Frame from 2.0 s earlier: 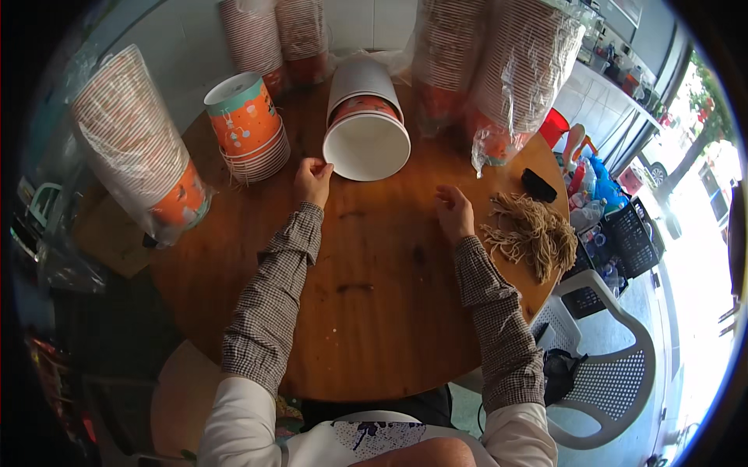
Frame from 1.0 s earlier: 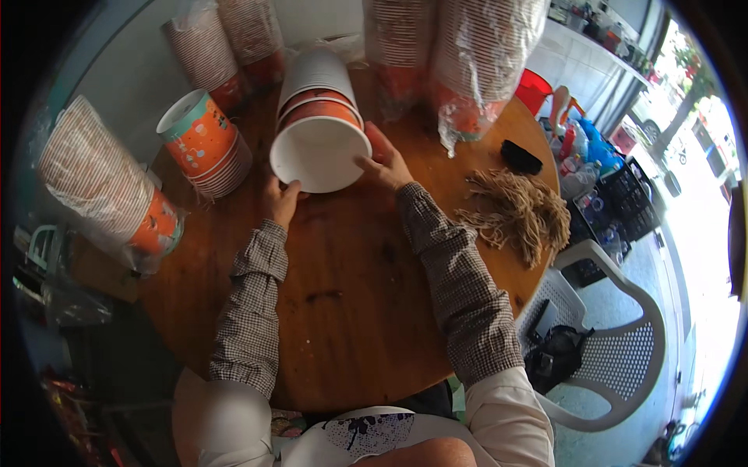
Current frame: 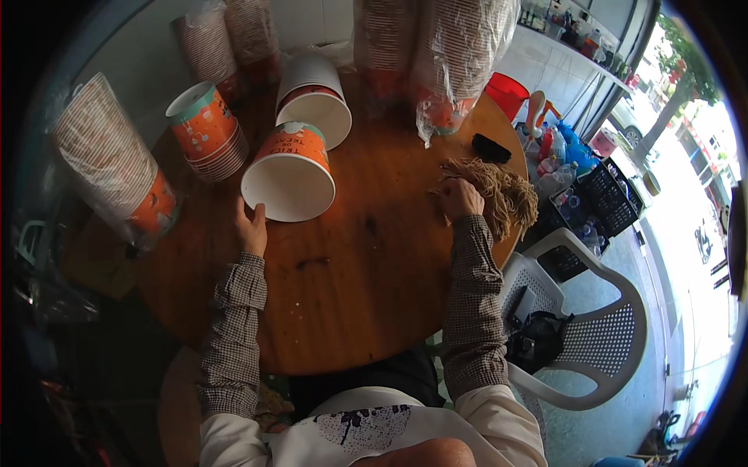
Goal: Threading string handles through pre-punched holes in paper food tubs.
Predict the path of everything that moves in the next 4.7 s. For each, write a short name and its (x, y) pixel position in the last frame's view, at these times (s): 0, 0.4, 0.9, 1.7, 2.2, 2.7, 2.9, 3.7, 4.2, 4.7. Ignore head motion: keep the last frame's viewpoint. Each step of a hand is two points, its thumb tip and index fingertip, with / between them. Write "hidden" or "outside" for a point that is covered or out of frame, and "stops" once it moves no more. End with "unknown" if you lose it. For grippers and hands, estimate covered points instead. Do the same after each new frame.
orange paper food tub: (290, 173) (240, 173) stops
piece of tan string: (450, 195) (398, 188) (347, 210) (368, 191) (373, 212) (378, 209) stops
left hand: (262, 202)/(249, 189) (247, 196)/(237, 184) (312, 214)/(312, 206) (289, 209)/(291, 214) (302, 215)/(298, 217) (300, 213)/(301, 220) (309, 216)/(308, 230) (309, 218)/(306, 215) stops
right hand: (443, 187)/(449, 185) (375, 184)/(377, 188) (332, 218)/(331, 212) (452, 173)/(448, 168) (317, 214)/(315, 212) (320, 221)/(321, 216) (320, 223)/(321, 217) (322, 218)/(327, 215) stops

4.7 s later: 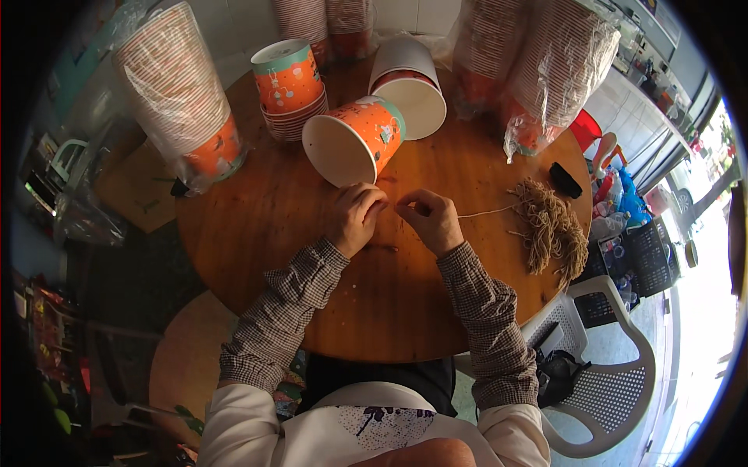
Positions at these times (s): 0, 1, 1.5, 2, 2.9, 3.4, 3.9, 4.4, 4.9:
orange paper food tub: (353, 140) (358, 139) (384, 145) (408, 139) (375, 165) (356, 171) (367, 174) stops
piece of tan string: (462, 216) (474, 215) (483, 211) (475, 191) (434, 202) stops
left hand: (382, 201)/(382, 197) (367, 154)/(356, 145) (399, 173)/(391, 166) (422, 161)/(411, 162) (360, 205)/(358, 192) (355, 212)/(356, 213) (365, 209)/(360, 214) (368, 211)/(363, 211) (369, 213)/(366, 209)
right hand: (400, 208)/(406, 204) (419, 191)/(423, 193) (437, 178)/(439, 179) (458, 176)/(460, 175) (383, 213)/(385, 212) (378, 221)/(378, 217) (375, 223)/(380, 217) (382, 220)/(386, 216) (382, 221)/(386, 217)

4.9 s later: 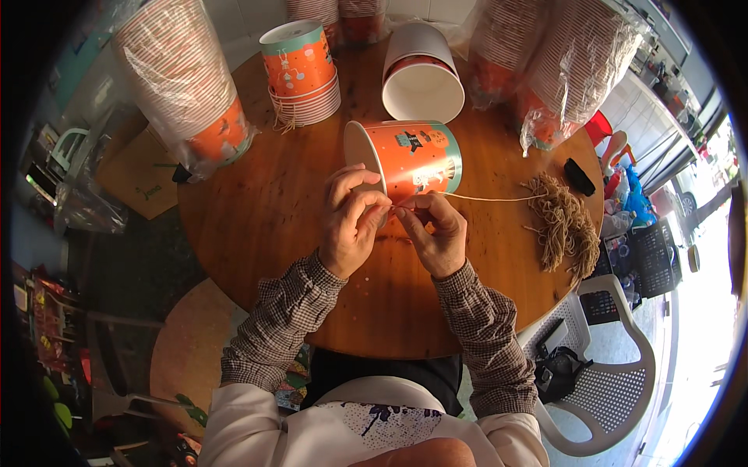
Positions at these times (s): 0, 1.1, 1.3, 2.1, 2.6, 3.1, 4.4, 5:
orange paper food tub: (401, 160) (397, 158) (398, 159) (409, 160) (384, 162) stops
piece of tan string: (459, 195) (463, 209) (463, 209) (460, 206) (451, 194) (455, 224) (457, 222) (419, 204)
left hand: (387, 203)/(384, 199) (381, 205)/(382, 189) (385, 209)/(385, 189) (391, 212)/(391, 204) (359, 189)/(361, 183) (372, 191)/(375, 185) (389, 204)/(390, 200) (380, 193)/(387, 198)
right hand: (400, 212)/(405, 208) (407, 205)/(411, 201) (407, 204)/(412, 199) (402, 206)/(407, 198) (408, 203)/(412, 192) (395, 217)/(395, 208) (395, 222)/(398, 212) (422, 208)/(428, 198)

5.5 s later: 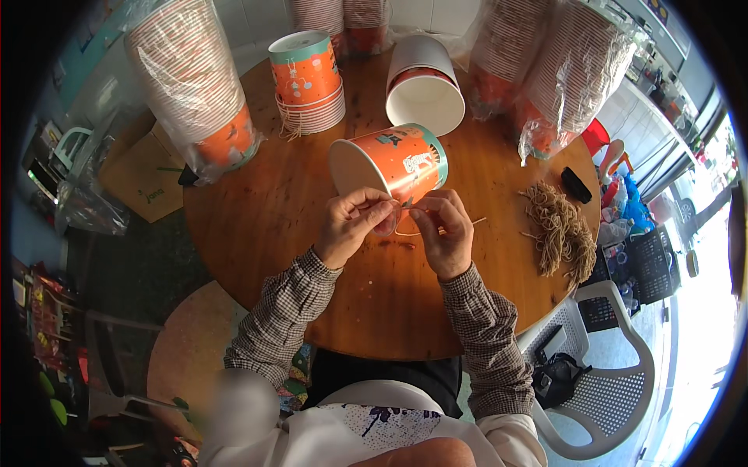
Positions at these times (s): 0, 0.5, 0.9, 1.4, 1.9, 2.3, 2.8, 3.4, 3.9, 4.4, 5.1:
orange paper food tub: (388, 170) (388, 172) (380, 172) (382, 179) (392, 189) (392, 186) (397, 177) (401, 170) (419, 175) stops
piece of tan string: (406, 232) (433, 224) (417, 217) (402, 238) (412, 250) (404, 246) (412, 240) (411, 238) (422, 240) stops
left hand: (387, 202)/(394, 203) (386, 201)/(391, 196) (375, 187)/(382, 177) (386, 199)/(387, 197) (401, 212)/(403, 210) (387, 210)/(388, 210) (395, 200)/(399, 189) (389, 195)/(394, 198) (395, 200)/(404, 202) (406, 204)/(411, 199) (410, 202)/(411, 200)
right hand: (414, 213)/(418, 207) (443, 198)/(447, 196) (425, 187)/(425, 180) (408, 205)/(405, 196) (410, 208)/(410, 197) (403, 217)/(403, 208) (409, 203)/(413, 199) (409, 202)/(410, 196) (415, 209)/(416, 198) (421, 213)/(425, 200) (431, 200)/(436, 196)

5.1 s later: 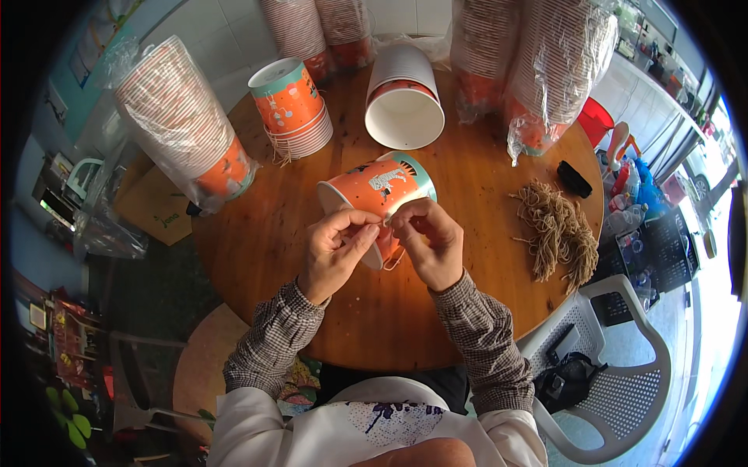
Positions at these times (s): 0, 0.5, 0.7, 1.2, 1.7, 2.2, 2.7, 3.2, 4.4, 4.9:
orange paper food tub: (378, 200) (377, 199) (376, 199) (375, 197) (420, 234) (370, 290) (378, 268) (361, 274) (369, 272) (369, 272)
piece of tan string: (388, 259) (389, 259) (394, 260) (391, 253) (449, 207) (399, 192) (351, 190) (343, 204) (447, 231) (429, 250)
left hand: (376, 226)/(378, 223) (368, 224)/(366, 224) (368, 227)/(366, 225) (385, 233)/(382, 225) (381, 219)/(375, 219) (369, 211)/(366, 211) (335, 200)/(349, 203) (340, 213)/(334, 211) (411, 306)/(428, 302) (422, 334)/(414, 331)
right hand: (397, 222)/(401, 217) (408, 211)/(408, 216) (413, 207)/(412, 212) (390, 229)/(394, 215) (479, 146)/(484, 130) (411, 144)/(402, 136) (354, 177)/(346, 169) (339, 174)/(331, 164) (505, 246)/(501, 220) (429, 336)/(420, 320)

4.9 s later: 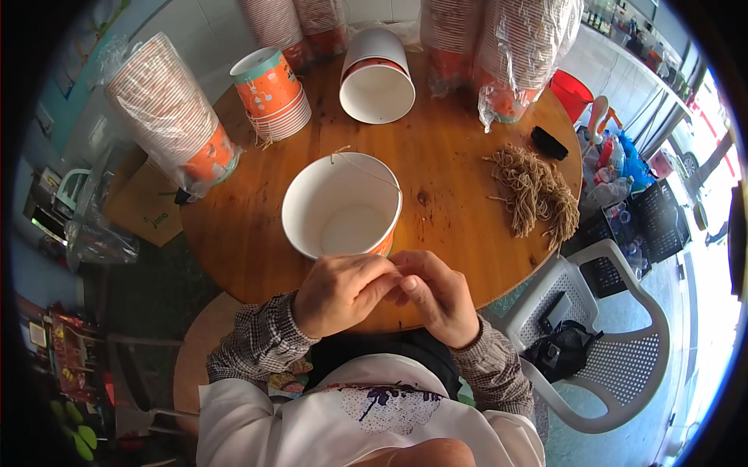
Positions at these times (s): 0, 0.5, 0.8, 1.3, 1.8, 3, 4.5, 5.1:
orange paper food tub: (342, 209) (342, 209) (342, 209) (342, 209) (328, 210) (341, 228) stops
piece of tan string: (399, 194) (401, 210) (400, 212) (399, 211) (389, 208) (393, 243) (405, 217) (407, 214)
left hand: (398, 278)/(391, 275) (360, 285)/(359, 292) (367, 288)/(360, 288) (357, 294)/(352, 288) (335, 249)/(338, 236) (353, 258)/(358, 248) (362, 252)/(364, 241) (358, 251)/(362, 236)
right hand: (405, 278)/(395, 265) (391, 296)/(392, 294) (385, 298)/(388, 295) (373, 300)/(377, 297) (364, 293)/(367, 289) (334, 322)/(334, 320) (387, 261)/(385, 258) (388, 255)/(385, 253)

